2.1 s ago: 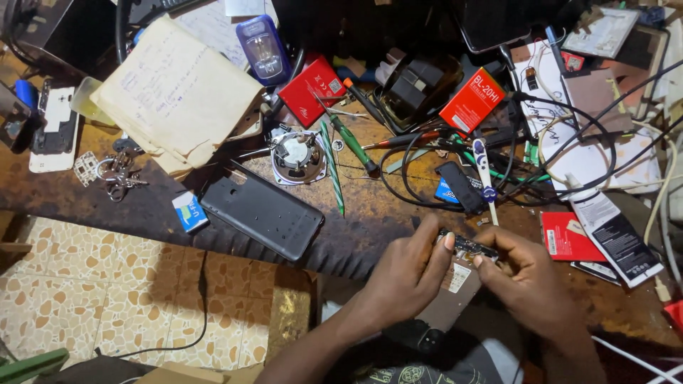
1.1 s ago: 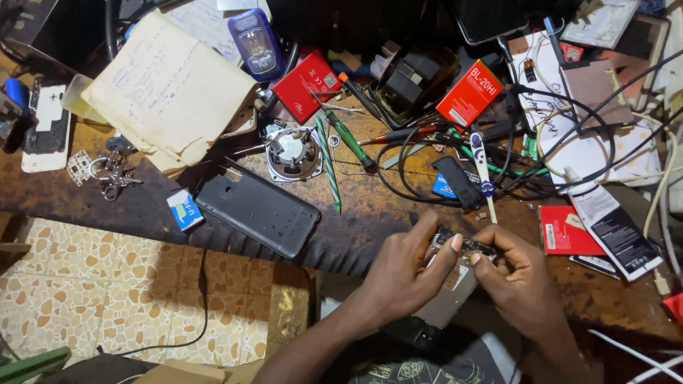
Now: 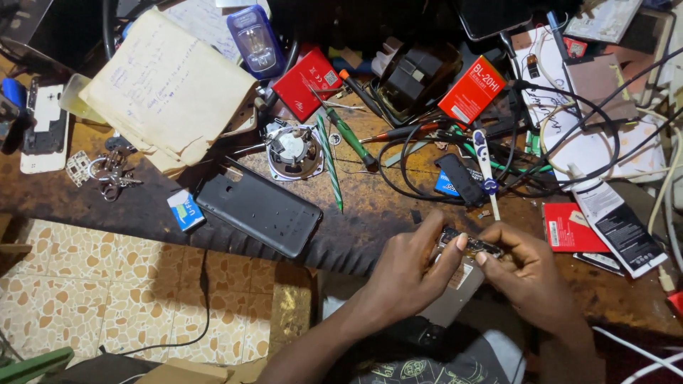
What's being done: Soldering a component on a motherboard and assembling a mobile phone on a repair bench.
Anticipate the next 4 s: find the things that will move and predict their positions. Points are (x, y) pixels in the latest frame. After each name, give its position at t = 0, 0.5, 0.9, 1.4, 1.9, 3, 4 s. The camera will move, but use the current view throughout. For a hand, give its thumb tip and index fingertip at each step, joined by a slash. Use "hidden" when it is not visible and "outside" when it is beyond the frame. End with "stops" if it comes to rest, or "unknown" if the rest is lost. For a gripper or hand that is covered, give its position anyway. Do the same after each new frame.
left hand: (463, 243)/(445, 247) (461, 241)/(444, 244) (460, 241)/(444, 242) (464, 242)/(446, 241) (462, 243)/(444, 240) (466, 240)/(444, 251) (449, 229)/(442, 248)

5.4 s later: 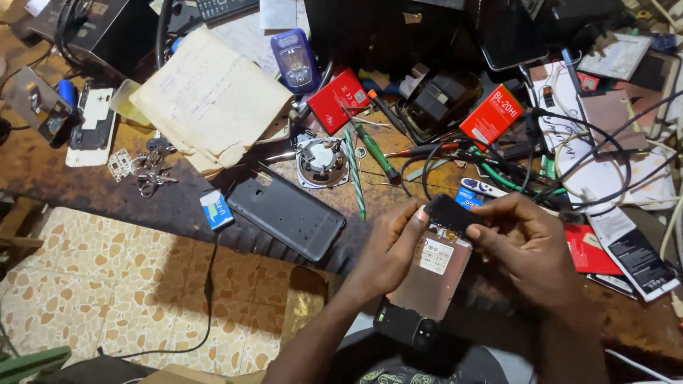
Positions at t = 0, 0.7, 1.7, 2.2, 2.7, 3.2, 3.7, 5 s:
smartphone with its back removed: (428, 277) (430, 276) (428, 279) (449, 250) (452, 251) (451, 252) (461, 267) (478, 316)
small black plastic phone cover piece: (454, 215) (456, 210) (450, 223) (474, 214) (471, 215) (465, 214) (470, 238) hidden
left hand: (427, 212)/(430, 232) (427, 208)/(420, 235) (416, 209)/(436, 211) (487, 279)/(444, 204) (466, 265)/(444, 205) (466, 263)/(445, 201) (454, 238)/(452, 220) (519, 264)/(529, 259)
right hand: (471, 231)/(476, 214) (474, 225)/(483, 218) (464, 231)/(473, 221) (482, 226)/(499, 219) (481, 227)/(495, 219) (483, 227)/(487, 220) (485, 240)/(480, 248) (546, 311)/(529, 282)

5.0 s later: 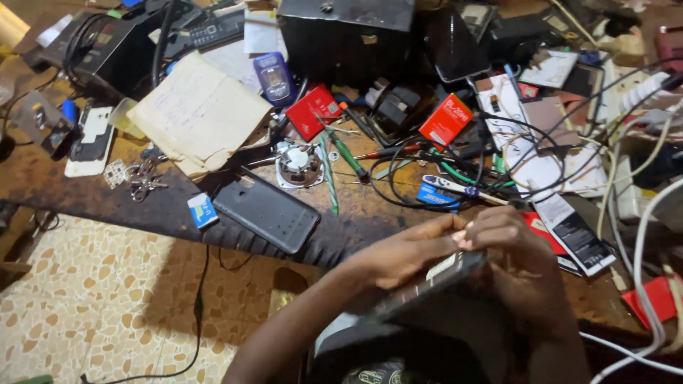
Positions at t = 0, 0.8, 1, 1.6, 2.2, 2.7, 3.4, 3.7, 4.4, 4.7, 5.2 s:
smartphone with its back removed: (429, 284) (422, 197) (423, 197) (422, 189) (423, 200) (426, 192) (434, 211) (437, 220) (438, 222) (438, 227) (441, 232)
left hand: (462, 237)/(474, 235) (433, 209)/(421, 185) (437, 208)/(428, 199) (448, 225)/(445, 203) (439, 233)/(432, 211) (442, 225)/(437, 205) (389, 200)/(436, 198) (401, 210)/(441, 209) (397, 206)/(433, 197) (397, 209)/(429, 199) (409, 209)/(452, 218)
right hand: (476, 268)/(467, 249) (477, 236)/(465, 249) (479, 231)/(476, 258) (458, 243)/(448, 243) (459, 258)/(460, 253) (464, 254)/(451, 240) (445, 237)/(436, 204) (447, 229)/(433, 218) (439, 252)/(438, 225) (448, 247)/(439, 221) (475, 225)/(445, 237)

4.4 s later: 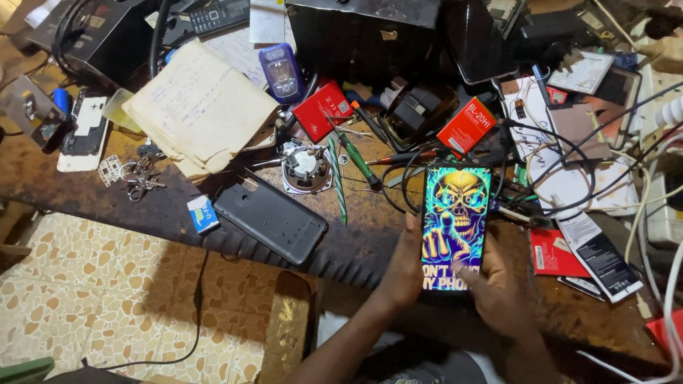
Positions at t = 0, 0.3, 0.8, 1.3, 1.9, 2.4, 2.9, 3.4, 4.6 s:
smartphone with its back removed: (454, 234) (454, 240) (457, 246) (452, 240) (456, 247) (448, 241) (445, 250) (442, 249) (432, 272)
left hand: (413, 218)/(450, 206) (412, 221)/(445, 208) (426, 223)/(471, 232) (416, 213)/(450, 215) (423, 222)/(433, 214) (416, 216)/(447, 218) (413, 216)/(434, 205) (404, 210)/(457, 213) (442, 231)/(443, 197)
right hand: (453, 266)/(452, 235) (464, 262)/(454, 231) (494, 239)/(459, 247) (439, 304)/(450, 235) (473, 255)/(454, 240) (448, 302)/(462, 236) (488, 259)/(458, 238) (474, 245)/(469, 276) (454, 266)/(455, 287)

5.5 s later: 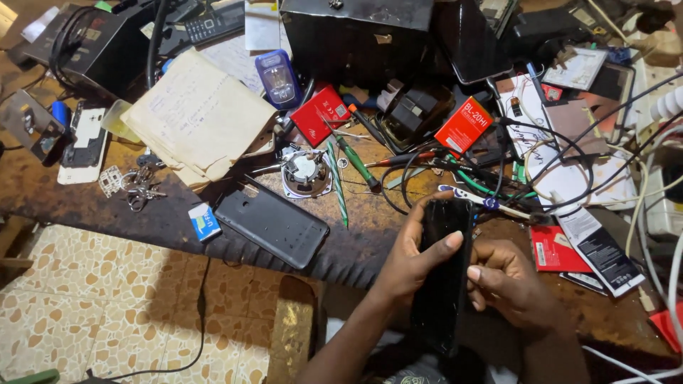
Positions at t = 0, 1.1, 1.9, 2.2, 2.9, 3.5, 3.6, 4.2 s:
smartphone with its back removed: (442, 273) (460, 229) stops
left hand: (456, 237)/(453, 199) (425, 226)/(429, 180) (425, 227)/(439, 179) (424, 228)/(441, 181) (422, 222)/(435, 177) (421, 223)/(437, 179) (427, 229)/(440, 179) (423, 233)/(447, 179)
right hand: (469, 272)/(469, 287) (456, 271)/(457, 233) (456, 293)/(462, 230) (459, 285)/(458, 236) (472, 252)/(456, 221) (457, 276)/(455, 234) (486, 240)/(458, 230) (462, 260)/(455, 224)

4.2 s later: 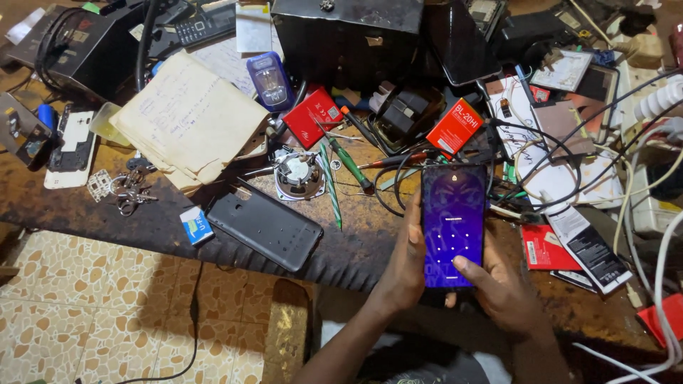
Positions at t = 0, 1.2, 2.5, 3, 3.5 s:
left hand: (415, 232)/(438, 178) (415, 236)/(434, 181) (425, 238)/(429, 183) (420, 248)/(410, 191) (415, 234)/(420, 188)
right hand: (455, 259)/(447, 223) (438, 266)/(450, 220) (496, 242)/(454, 227) (481, 255)/(457, 217) (455, 268)/(452, 220)

